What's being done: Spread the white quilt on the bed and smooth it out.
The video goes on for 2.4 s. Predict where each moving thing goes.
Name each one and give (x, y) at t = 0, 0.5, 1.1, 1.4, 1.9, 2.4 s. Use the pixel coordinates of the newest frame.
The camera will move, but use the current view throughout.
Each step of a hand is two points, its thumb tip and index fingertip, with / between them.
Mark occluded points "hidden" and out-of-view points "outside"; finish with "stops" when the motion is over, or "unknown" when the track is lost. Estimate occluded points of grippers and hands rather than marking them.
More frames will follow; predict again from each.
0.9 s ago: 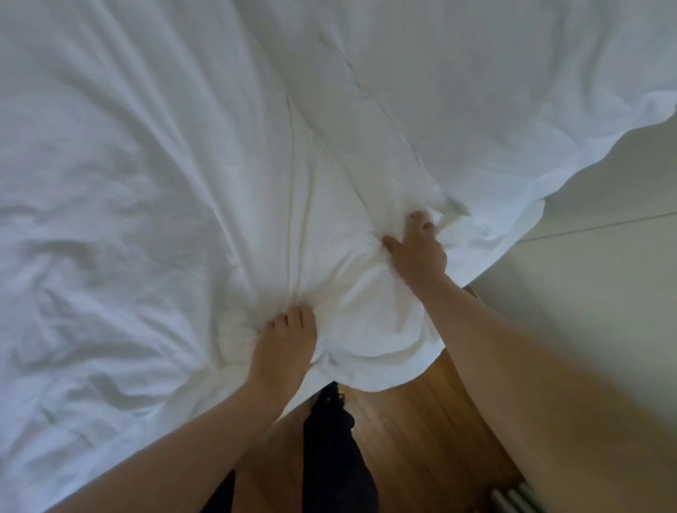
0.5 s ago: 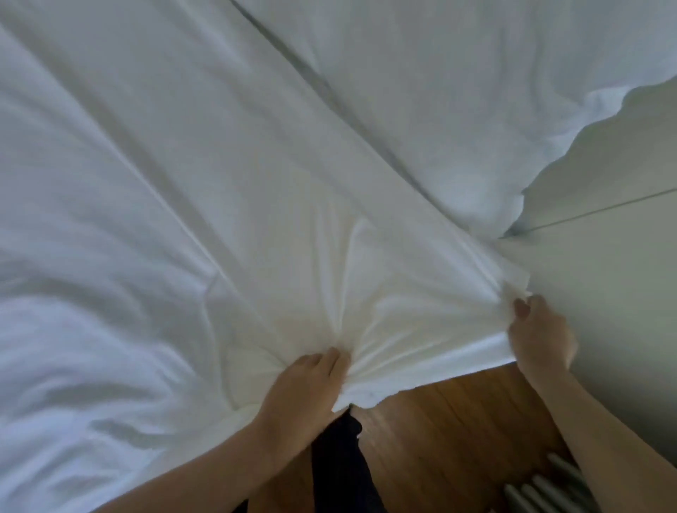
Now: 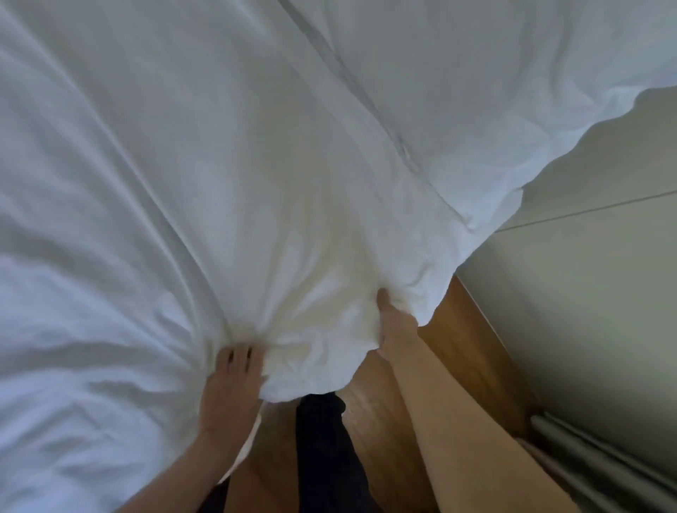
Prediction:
white quilt: (206, 227) (191, 255) (165, 266) (109, 270) (67, 279) outside
left hand: (253, 392)/(252, 358) (286, 467)/(291, 421) (220, 492)/(224, 484) (161, 441)/(152, 455) (16, 512)/outside outside
right hand: (376, 285)/(379, 318) (440, 324)/(467, 334) (327, 408)/(321, 390) (270, 413)/(301, 391) (233, 362)/(241, 347) (87, 495)/(115, 412)

